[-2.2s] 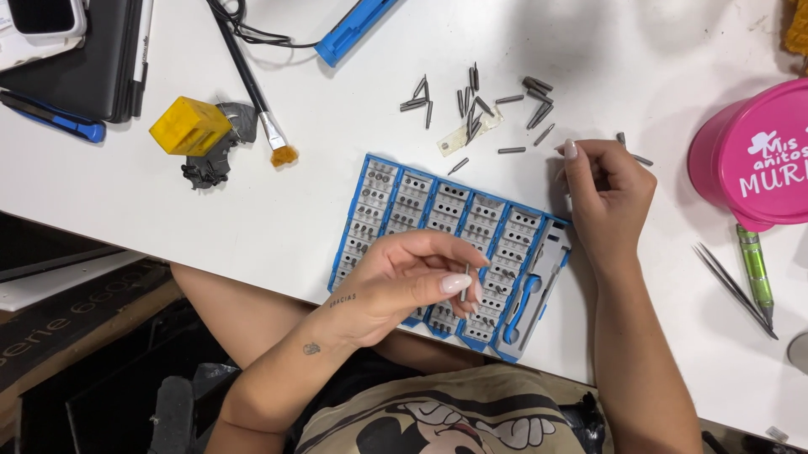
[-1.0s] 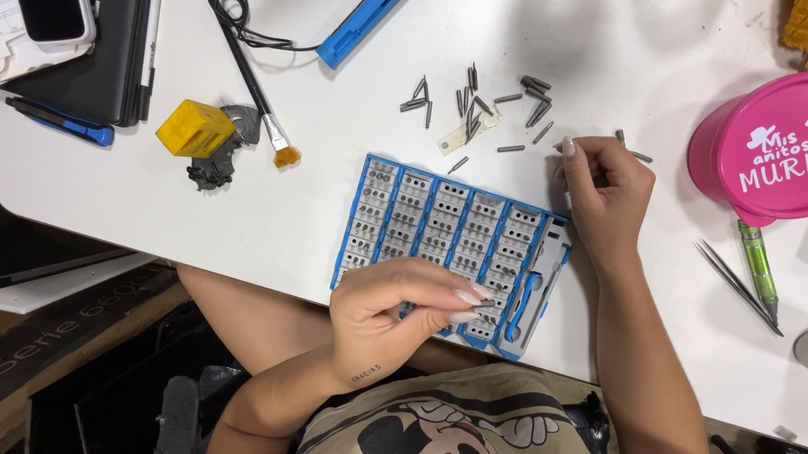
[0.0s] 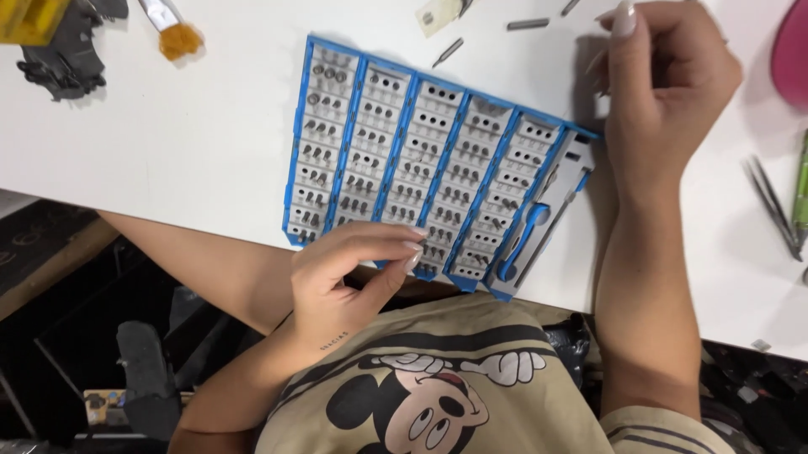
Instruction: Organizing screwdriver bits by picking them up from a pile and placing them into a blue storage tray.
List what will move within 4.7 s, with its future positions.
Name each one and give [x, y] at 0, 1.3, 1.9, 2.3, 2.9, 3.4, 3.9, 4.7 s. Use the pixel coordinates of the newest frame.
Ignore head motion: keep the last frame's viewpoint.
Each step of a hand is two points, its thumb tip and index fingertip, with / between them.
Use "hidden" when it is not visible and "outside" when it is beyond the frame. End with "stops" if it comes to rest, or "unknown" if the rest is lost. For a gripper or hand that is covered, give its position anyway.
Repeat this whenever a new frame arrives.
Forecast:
thin pointed screwdriver bit: [420, 246] [325, 265] [389, 283] [418, 278] [417, 269] hidden hidden [698, 2]
left hand: [409, 252]/[413, 251] [320, 274]/[316, 271] [385, 294]/[382, 286] [415, 286]/[409, 281] [409, 278]/[410, 274] [277, 99]/[278, 88] [475, 6]/outside outside
right hand: [628, 7]/[611, 38] [659, 40]/[632, 30] [638, 29]/[606, 43] [643, 22]/[620, 42] [638, 16]/[619, 38] [635, 10]/[615, 34] [797, 14]/[716, 25] outside/[768, 49]

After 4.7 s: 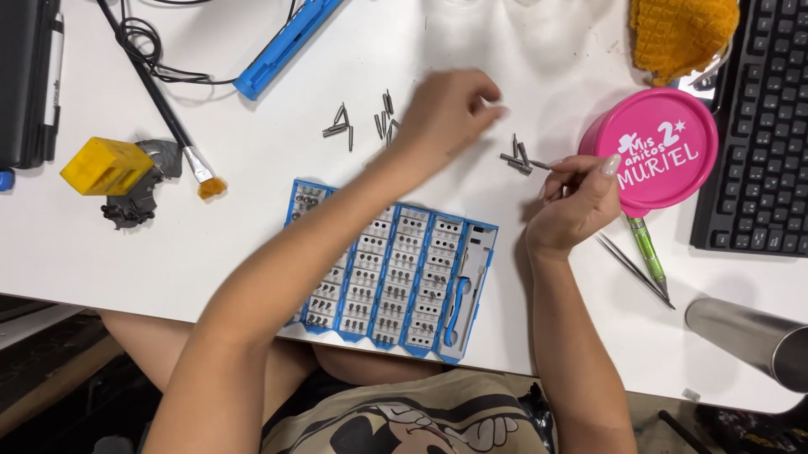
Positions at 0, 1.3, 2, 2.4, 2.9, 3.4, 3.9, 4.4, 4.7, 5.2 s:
thick socket screwdriver bit: hidden [444, 138] [460, 270] [442, 276] [435, 275] [432, 277] [429, 283] [435, 288] [444, 286] [458, 294]
left hand: [499, 115]/[497, 98] [442, 141]/[442, 131] [442, 277]/[467, 268] [431, 271]/[467, 250] [428, 273]/[473, 255] [428, 277]/[470, 254] [429, 284]/[471, 262] [430, 283]/[460, 275] [434, 277]/[471, 267] [460, 305]/[457, 279]
right hand: [614, 164]/[557, 165] [565, 153]/[517, 170] [558, 150]/[511, 169] [556, 148]/[512, 168] [554, 147]/[511, 168] [554, 147]/[511, 167] [553, 148]/[510, 169] [553, 148]/[509, 169] [550, 145]/[508, 169] [546, 149]/[508, 173]

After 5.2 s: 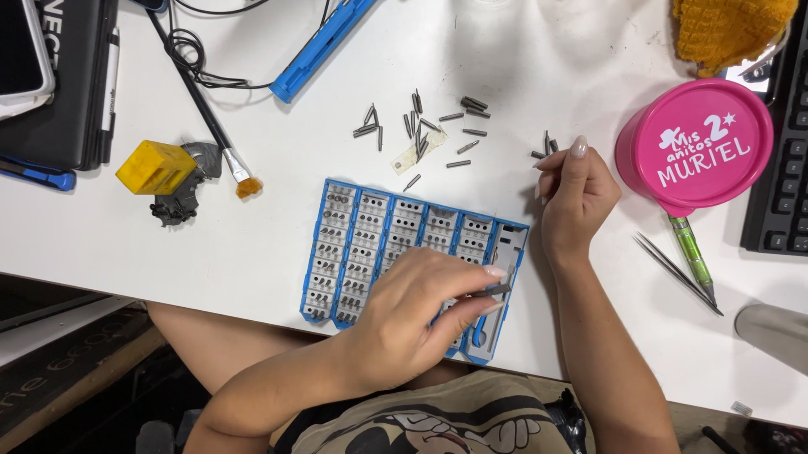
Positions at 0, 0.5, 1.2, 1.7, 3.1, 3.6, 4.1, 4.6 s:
thick socket screwdriver bit: [491, 291] [490, 262] hidden hidden [432, 302] [411, 300] [404, 315] hidden
left hand: [492, 303]/[490, 276] [465, 276]/[475, 269] [548, 310]/[532, 289] [563, 264]/[574, 274] [425, 310]/[456, 294] [400, 292]/[414, 289] [421, 315]/[393, 293] [401, 312]/[395, 305]
right hand: [581, 145]/[540, 171] [580, 145]/[539, 171] [638, 143]/[576, 163] [739, 168]/[688, 229] [643, 146]/[585, 196] [652, 141]/[583, 183] [639, 138]/[577, 175] [635, 139]/[577, 174]

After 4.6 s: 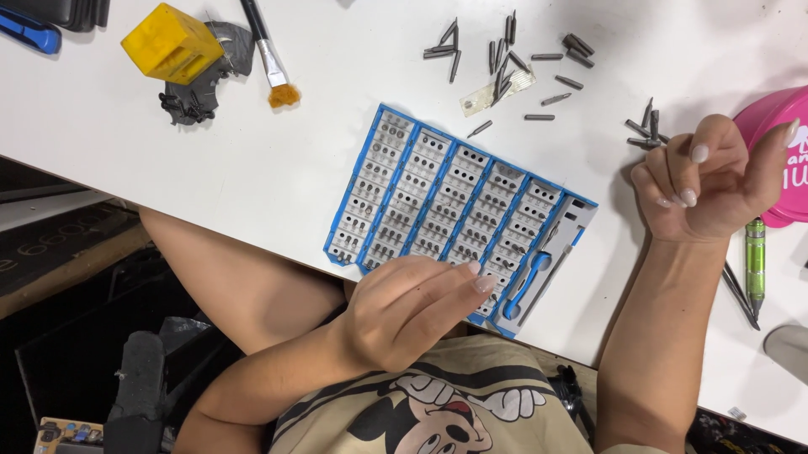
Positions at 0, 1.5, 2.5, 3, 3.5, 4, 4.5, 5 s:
slim steel screwdriver bit: [555, 98] [555, 98] [555, 98] [555, 98] [555, 98] [555, 98] [536, 118] [508, 147]
left hand: [476, 284]/[485, 280] [471, 284]/[467, 282] [646, 92]/[655, 73] [646, 97]/[657, 101] [563, 16]/[565, 14] [494, 119]/[478, 94] [552, 106]/[546, 105] [500, 161]/[527, 125]
right hand: [786, 134]/[696, 161] [733, 127]/[664, 162] [712, 137]/[683, 185] [704, 134]/[674, 179] [705, 132]/[678, 182] [707, 131]/[676, 180] [707, 128]/[676, 178] [720, 128]/[680, 178]

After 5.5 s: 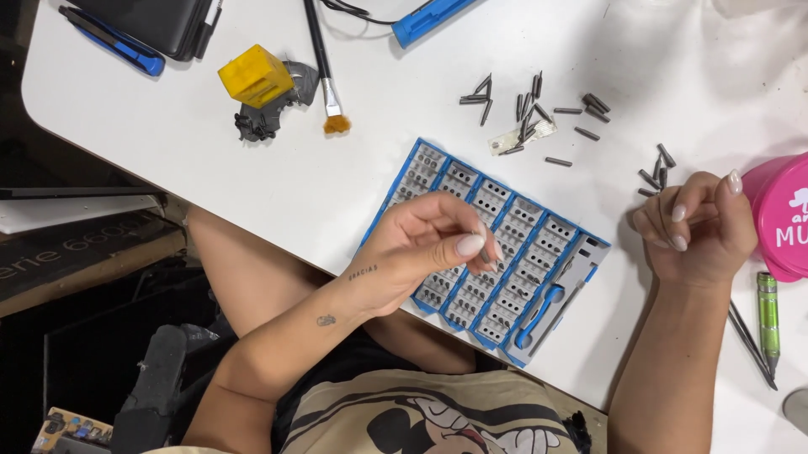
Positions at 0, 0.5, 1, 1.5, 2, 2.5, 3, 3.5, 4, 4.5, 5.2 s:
slim steel screwdriver bit: [489, 259] [499, 273] [500, 294] hidden hidden hidden hidden [474, 300] [452, 286] [443, 277] [473, 282]
left hand: [476, 248]/[479, 240] [487, 268]/[481, 253] [496, 283]/[505, 270] [517, 304]/[533, 303] [517, 312]/[536, 308] [516, 322]/[545, 310] [505, 320]/[530, 311] [476, 289]/[496, 289] [447, 281]/[456, 271] [439, 283]/[434, 273] [469, 289]/[463, 277]
right hand: [724, 177]/[680, 217] [728, 176]/[682, 216] [728, 175]/[680, 215] [716, 175]/[671, 212] [712, 177]/[667, 214] [713, 179]/[671, 214] [713, 179]/[674, 212] [718, 182]/[674, 212] [719, 180]/[678, 212] [723, 182]/[680, 213] [721, 201]/[683, 216]

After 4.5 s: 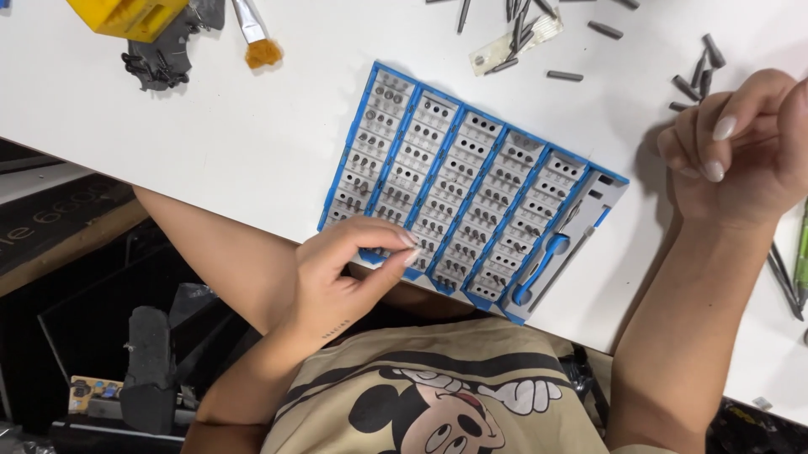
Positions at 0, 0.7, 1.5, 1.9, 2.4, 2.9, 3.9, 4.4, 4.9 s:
slim steel screwdriver bit: [418, 247] [455, 248] [463, 231] hidden hidden hidden hidden hidden hidden
left hand: [414, 254]/[406, 245] [452, 255]/[443, 244] [451, 230]/[456, 227] [443, 209]/[449, 201] [484, 187]/[496, 173] [521, 167]/[545, 150] [538, 140]/[569, 145] [533, 140]/[556, 153] [499, 149]/[531, 160]
right hand: [799, 87]/[726, 135] [790, 115]/[726, 136] [766, 116]/[727, 145] [751, 125]/[729, 148] [755, 116]/[724, 147] [801, 80]/[720, 134] [791, 79]/[719, 133] [786, 83]/[716, 132] [784, 79]/[714, 132]

